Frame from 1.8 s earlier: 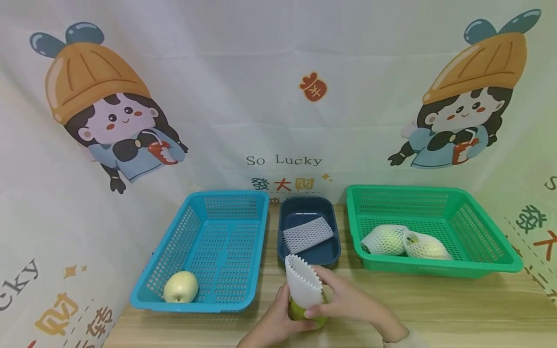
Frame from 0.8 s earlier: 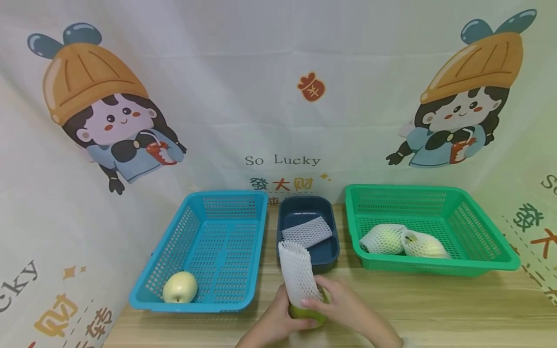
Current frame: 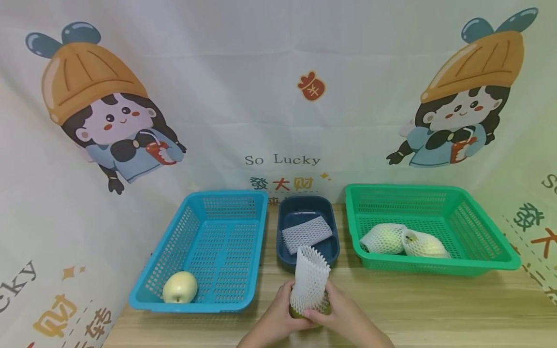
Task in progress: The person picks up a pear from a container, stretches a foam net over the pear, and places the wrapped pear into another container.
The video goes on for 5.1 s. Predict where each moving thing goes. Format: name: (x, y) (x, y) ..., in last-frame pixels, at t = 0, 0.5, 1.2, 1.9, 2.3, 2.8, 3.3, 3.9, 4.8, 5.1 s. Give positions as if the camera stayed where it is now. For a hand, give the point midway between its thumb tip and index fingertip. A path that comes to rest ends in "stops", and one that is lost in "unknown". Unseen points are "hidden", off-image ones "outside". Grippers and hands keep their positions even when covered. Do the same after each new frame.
green pear: (309, 306) (310, 305) (327, 311) (331, 312) stops
white foam net sleeve: (310, 281) (313, 285) (324, 284) (330, 290) (334, 298) (338, 299) (337, 300) (338, 304) stops
left hand: (300, 290) (298, 291) (307, 287) (313, 291) (317, 296) stops
right hand: (299, 284) (301, 287) (324, 283) (331, 289) (333, 294) (336, 294) (335, 297) (333, 288) stops

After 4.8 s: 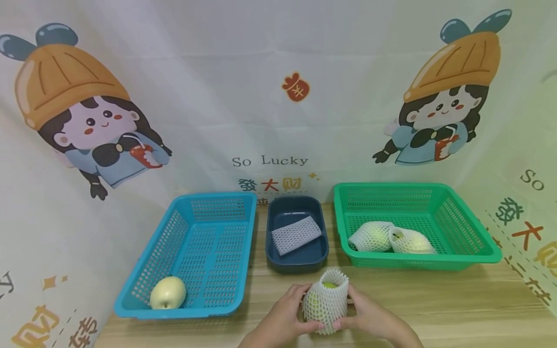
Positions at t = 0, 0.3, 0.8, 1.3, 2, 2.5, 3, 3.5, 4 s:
green pear: (325, 308) (324, 308) (324, 306) (319, 305) (314, 303) (312, 309) (313, 313) (312, 318) (311, 317)
white foam net sleeve: (326, 304) (326, 304) (325, 305) (319, 305) (313, 303) (310, 310) (312, 314) (311, 319) (310, 318)
left hand: (311, 295) (310, 295) (310, 296) (306, 296) (285, 291) (277, 296) (277, 304) stops
right hand: (322, 289) (322, 290) (322, 292) (316, 293) (309, 291) (308, 297) (319, 291) (328, 313) (325, 315)

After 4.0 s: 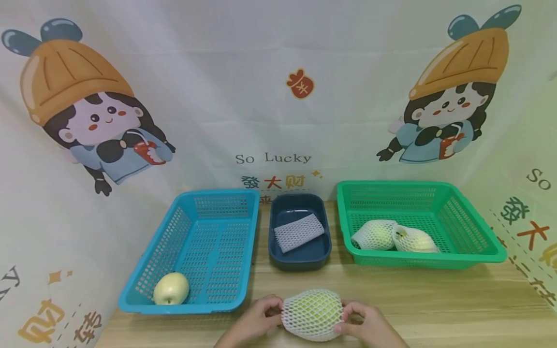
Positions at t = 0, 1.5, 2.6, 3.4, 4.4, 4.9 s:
right hand: (328, 312) (325, 290) (327, 291) (328, 288) (326, 284) (321, 289)

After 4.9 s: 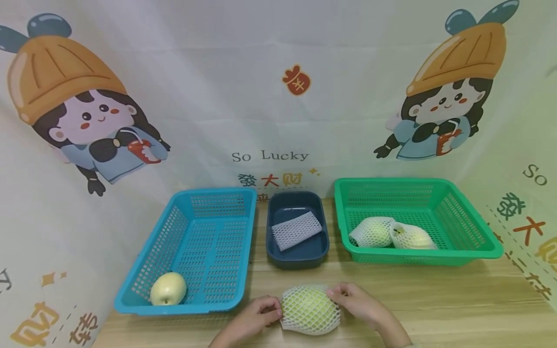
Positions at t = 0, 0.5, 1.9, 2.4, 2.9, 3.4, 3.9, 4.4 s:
left hand: (276, 304) (276, 306) (276, 305) (277, 299) (271, 288) (233, 292) (229, 296) (230, 297)
right hand: (319, 287) (322, 289) (294, 301) (295, 301) (295, 301) (295, 301) (295, 299) (300, 291)

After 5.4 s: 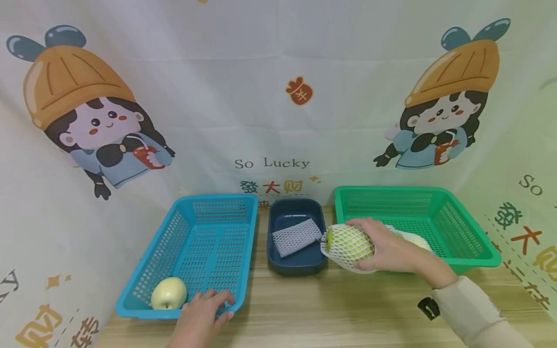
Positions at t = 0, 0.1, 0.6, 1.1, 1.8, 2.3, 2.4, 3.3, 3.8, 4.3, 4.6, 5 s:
green pear: (352, 246) (358, 240) (386, 225) (392, 220) (386, 212) (381, 211) (378, 214) (387, 213) stops
white foam net sleeve: (351, 247) (357, 242) (385, 227) (391, 221) (386, 213) (380, 211) (378, 214) (386, 213) stops
right hand: (339, 239) (343, 234) (370, 220) (377, 215) (381, 206) (374, 208) (372, 213) (364, 223) (350, 226) (352, 245) (355, 250) (358, 252)

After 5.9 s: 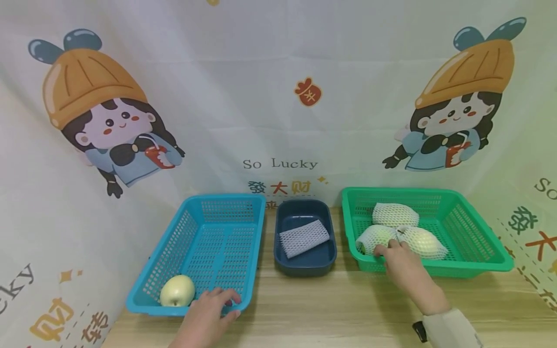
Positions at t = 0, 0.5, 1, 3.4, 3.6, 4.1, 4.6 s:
left hand: (238, 300) (229, 282) (211, 251) unknown

